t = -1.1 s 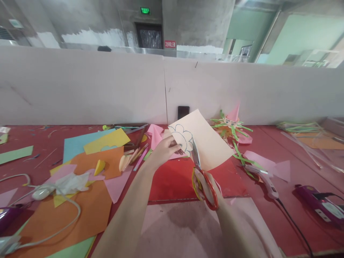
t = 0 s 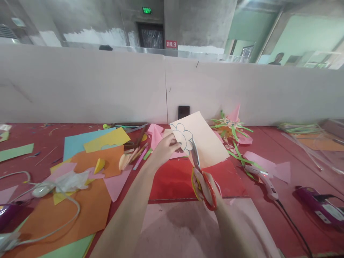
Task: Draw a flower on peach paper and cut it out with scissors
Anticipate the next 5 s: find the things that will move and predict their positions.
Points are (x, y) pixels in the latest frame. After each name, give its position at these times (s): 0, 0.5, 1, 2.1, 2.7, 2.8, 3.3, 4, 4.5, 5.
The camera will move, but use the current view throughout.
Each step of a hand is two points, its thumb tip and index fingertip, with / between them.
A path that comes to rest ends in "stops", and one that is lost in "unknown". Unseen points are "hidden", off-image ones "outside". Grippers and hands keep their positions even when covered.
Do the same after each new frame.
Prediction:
peach paper with flower drawing: (198, 139) (198, 140) (197, 142) (194, 145) (193, 145) (193, 145) (190, 146) (185, 135) (182, 133) (182, 134)
left hand: (182, 144)/(187, 139) (181, 143)/(185, 135) (179, 141)/(183, 135) (175, 140)/(177, 134) (174, 140)/(176, 134) (174, 140)/(176, 134) (173, 140)/(176, 134) (188, 145)/(188, 144) (188, 145)/(187, 142) (181, 141)/(183, 145)

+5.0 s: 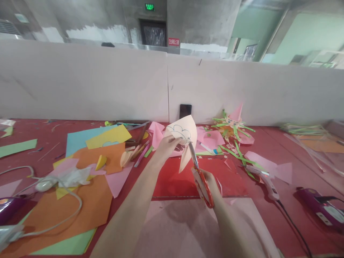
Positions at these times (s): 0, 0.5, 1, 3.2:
left hand: (182, 139)/(185, 143) (183, 139)/(183, 140) (184, 139)/(184, 138) (193, 141)/(191, 141)

